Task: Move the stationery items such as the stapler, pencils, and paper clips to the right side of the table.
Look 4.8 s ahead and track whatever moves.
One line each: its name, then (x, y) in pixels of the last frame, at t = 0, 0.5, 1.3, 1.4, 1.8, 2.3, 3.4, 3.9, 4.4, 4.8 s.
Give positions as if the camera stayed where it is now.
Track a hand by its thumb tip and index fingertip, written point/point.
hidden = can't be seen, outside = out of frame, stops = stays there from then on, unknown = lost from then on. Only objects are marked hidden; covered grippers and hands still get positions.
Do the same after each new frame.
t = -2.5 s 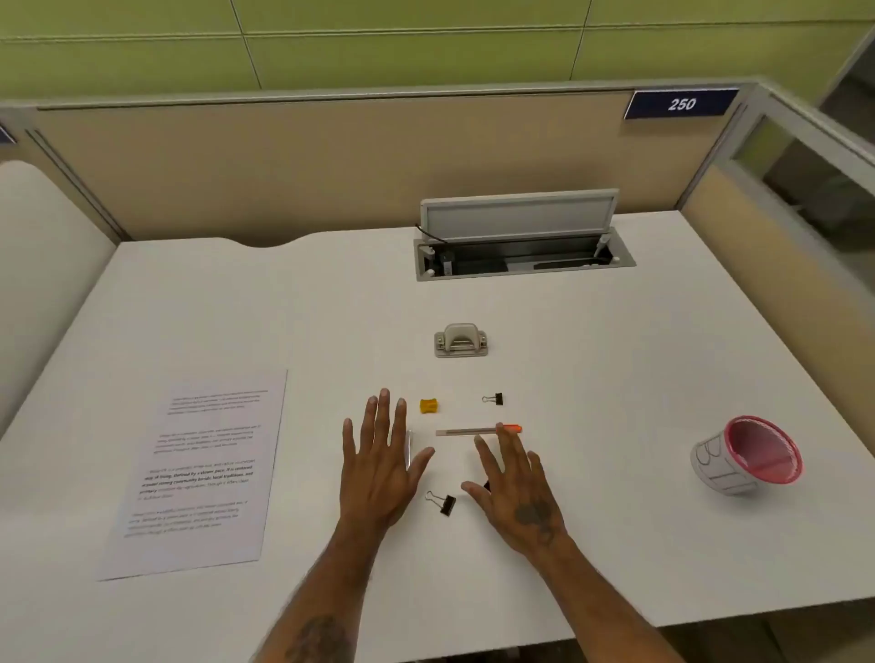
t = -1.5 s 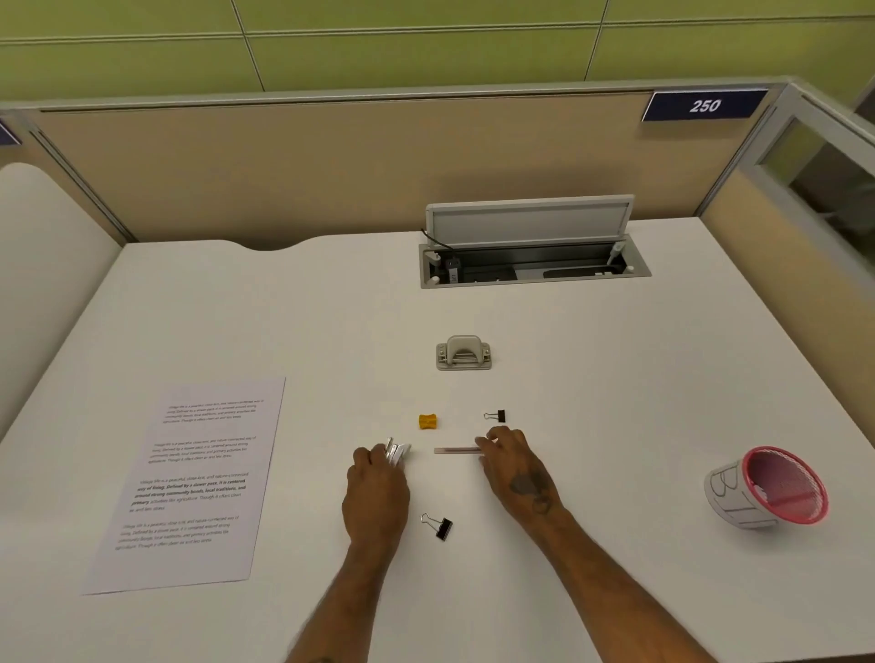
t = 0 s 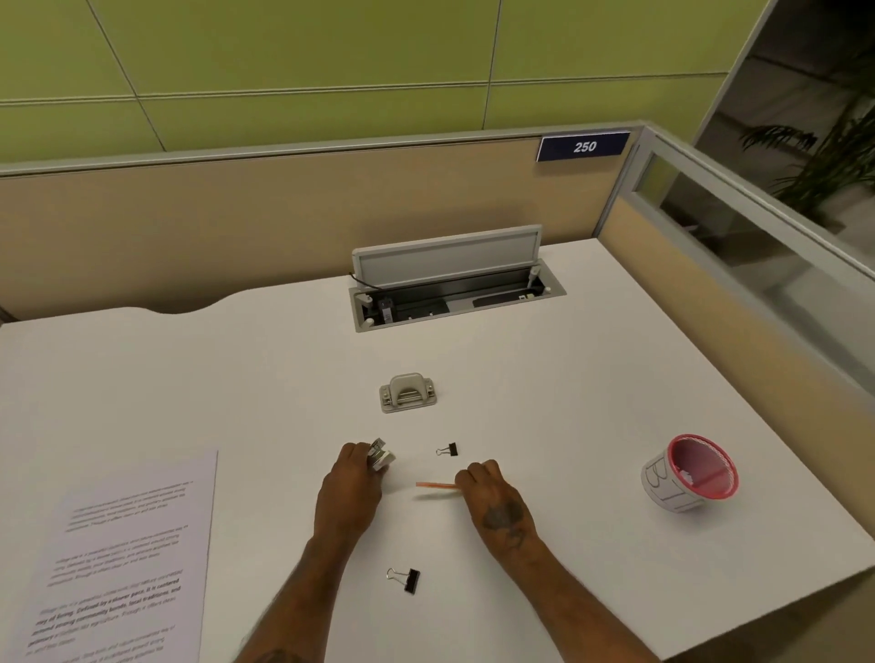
small metal stapler: (379, 455) (514, 402) (613, 397) (613, 395) (588, 377) stops
pen with orange cap: (448, 487) (605, 379) (641, 391) (647, 395) (638, 394) stops
small black binder clip: (450, 450) (450, 450) (450, 450) (450, 450) (450, 450) (450, 450) (450, 450) (526, 430) (610, 407) (653, 379)
left hand: (380, 462)/(372, 459) (522, 407)/(508, 407) (628, 397)/(613, 395) (633, 397)/(614, 393) (588, 378)/(582, 356) (591, 378)/(587, 351) (436, 606)/(414, 559) (419, 597)/(418, 598) (519, 480)/(520, 475) (598, 404)/(592, 402)
right hand: (491, 529)/(474, 516) (627, 393)/(616, 387) (652, 397)/(651, 395) (654, 394)/(653, 390) (654, 380)/(643, 380) (662, 360)/(649, 359) (444, 478)/(431, 447) (501, 530)/(485, 512) (610, 438)/(610, 428) (656, 378)/(649, 374)

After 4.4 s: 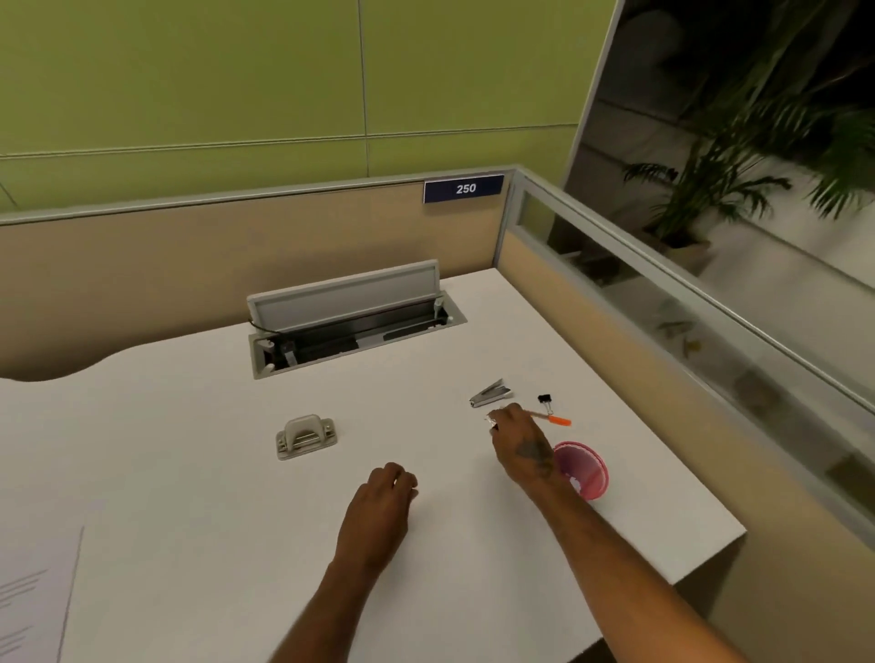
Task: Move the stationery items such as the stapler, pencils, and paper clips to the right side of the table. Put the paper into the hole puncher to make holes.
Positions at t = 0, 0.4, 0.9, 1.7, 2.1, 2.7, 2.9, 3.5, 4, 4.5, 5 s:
small black binder clip: (495, 425) (539, 395) (529, 396) stops
printed paper sheets: (33, 604) (33, 604) (33, 604) (33, 604) (33, 604) (33, 604) (33, 604) (33, 604) outside outside outside
left hand: (409, 509)/(407, 504) (486, 423)/(483, 422) (499, 423)/(497, 419) (382, 431)/(351, 380) (238, 507)/(192, 450) outside outside outside outside outside outside
right hand: (496, 455)/(495, 445) (541, 392)/(537, 389) (531, 392)/(528, 388) (413, 408)/(435, 364) (311, 479)/(341, 418) (138, 610)/(176, 522) (62, 642)/(113, 552) outside/(38, 603) outside/(66, 647) outside outside/(38, 656)

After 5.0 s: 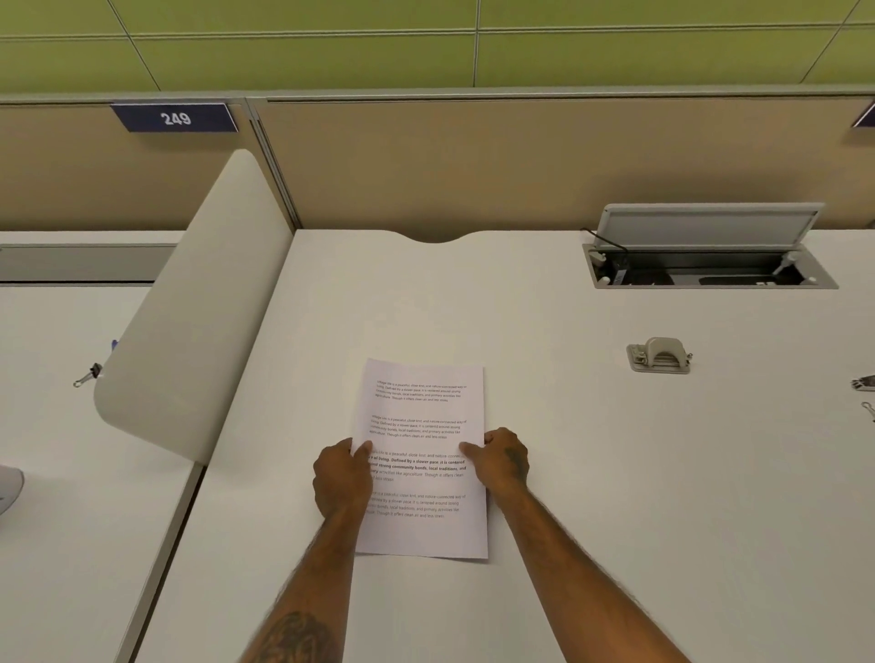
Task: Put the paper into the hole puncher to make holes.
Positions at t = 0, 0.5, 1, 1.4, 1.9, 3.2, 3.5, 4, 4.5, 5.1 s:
printed paper sheets: (420, 457) (424, 461) (459, 447) (524, 438) (625, 464) (684, 446) (686, 440) (686, 435) (678, 428) (672, 420)
left hand: (366, 443)/(354, 450) (366, 451)/(353, 444) (397, 423)/(395, 430) (458, 478)/(477, 476) (601, 502)/(579, 483) (605, 421)/(606, 435) (605, 414)/(608, 438) (602, 411)/(609, 433) (601, 402)/(605, 414) (590, 394)/(591, 403)
right hand: (462, 443)/(479, 448) (477, 450)/(480, 454) (520, 459)/(517, 452) (581, 467)/(578, 458) (682, 502)/(680, 488) (777, 436)/(766, 446) (775, 423)/(764, 420) (772, 416)/(760, 415) (767, 409)/(762, 403) (763, 401)/(759, 397)

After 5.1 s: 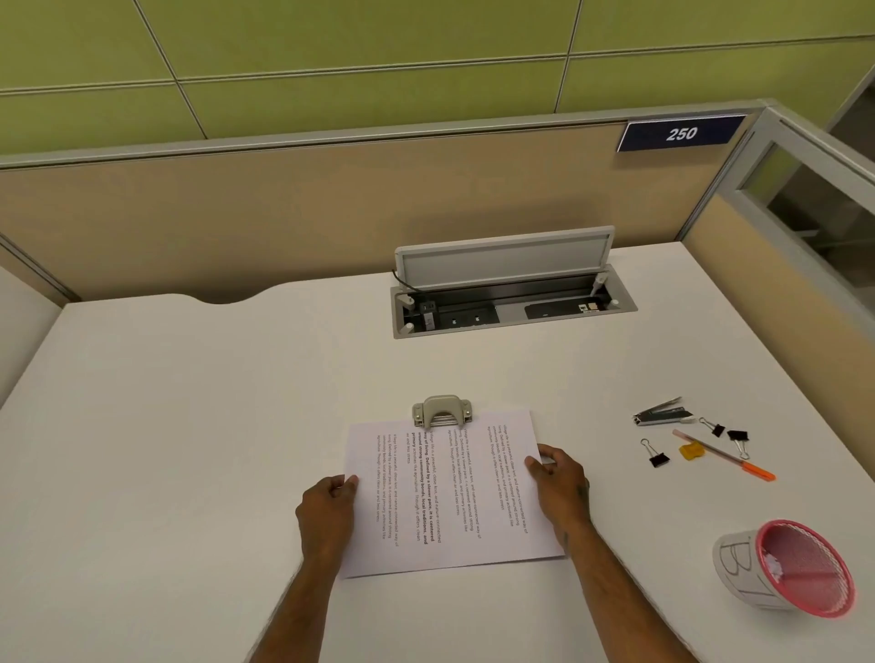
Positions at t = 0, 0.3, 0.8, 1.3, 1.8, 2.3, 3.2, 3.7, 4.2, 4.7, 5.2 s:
left hand: (349, 478)/(355, 486) (348, 477)/(350, 482) (362, 466)/(342, 449) (410, 499)/(381, 456) (409, 498)/(383, 458) (409, 497)/(384, 458) (410, 498)/(383, 458) (411, 496)/(373, 456) (414, 517)/(335, 517) (414, 521)/(340, 520) (406, 514)/(338, 513)
right hand: (534, 459)/(538, 450) (532, 456)/(536, 447) (532, 456)/(536, 446) (530, 455)/(536, 446) (419, 432)/(447, 384) (403, 433)/(438, 390) (406, 438)/(439, 387) (517, 488)/(554, 473) (504, 502)/(546, 497) (516, 498)/(540, 494) (526, 484)/(530, 490)

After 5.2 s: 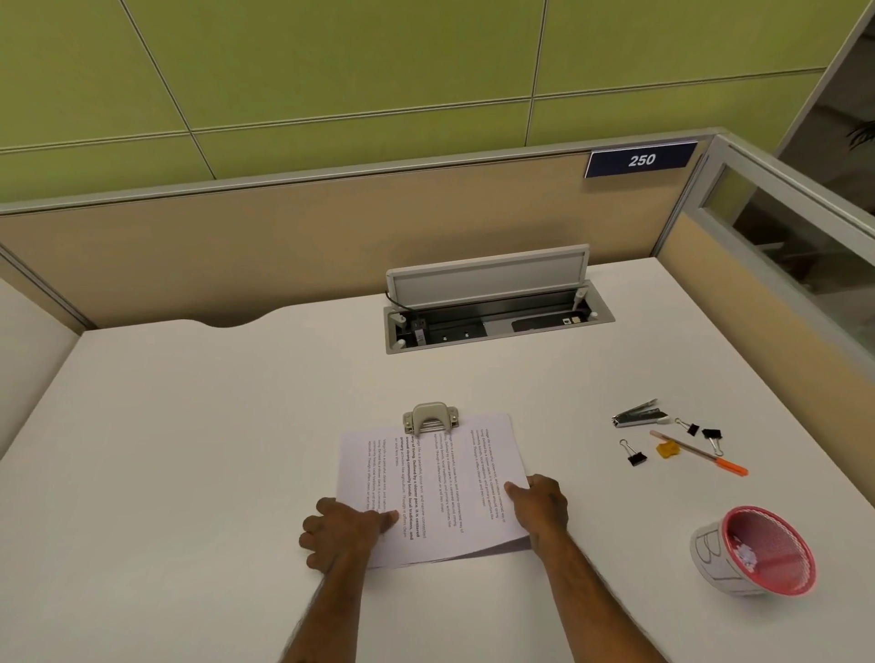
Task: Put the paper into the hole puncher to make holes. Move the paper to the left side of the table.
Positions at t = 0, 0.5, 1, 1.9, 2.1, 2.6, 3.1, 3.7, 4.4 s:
printed paper sheets: (433, 488) (434, 490) (434, 491) (433, 495) (432, 502) (429, 518) (429, 534) (410, 580) (442, 629)
left hand: (396, 514)/(333, 516) (345, 511)/(339, 510) (341, 508)/(340, 506) (339, 512)/(337, 511) (339, 520)/(337, 517) (335, 537)/(334, 532) (322, 559)/(328, 552) (303, 636)/(304, 628) outside
right hand: (510, 483)/(514, 490) (518, 480)/(514, 495) (439, 447)/(436, 404) (426, 431)/(422, 396) (425, 432)/(421, 396) (433, 428)/(423, 390) (508, 481)/(525, 478) (549, 586)/(532, 599) (498, 658)/(486, 626)

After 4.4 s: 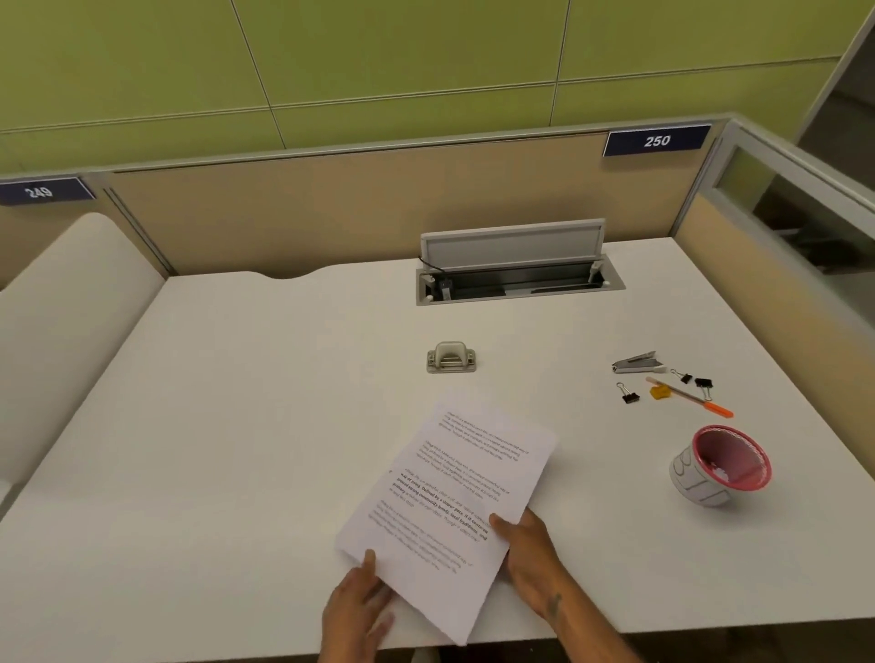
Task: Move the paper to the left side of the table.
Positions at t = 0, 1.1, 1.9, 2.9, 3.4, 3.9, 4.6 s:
printed paper sheets: (448, 507) (439, 416) (438, 434) (443, 438) (444, 427) (458, 405) (436, 415)
left hand: (375, 562)/(381, 570) (368, 429)/(376, 421) (376, 429)/(382, 416) (382, 448)/(384, 427) (381, 449)/(385, 432) (385, 429)/(399, 414) (366, 428)/(373, 419)
right hand: (491, 521)/(484, 499) (491, 433)/(486, 416) (497, 425)/(494, 414) (495, 446)/(492, 425) (499, 437)/(495, 419) (507, 413)/(502, 402) (488, 418)/(487, 417)

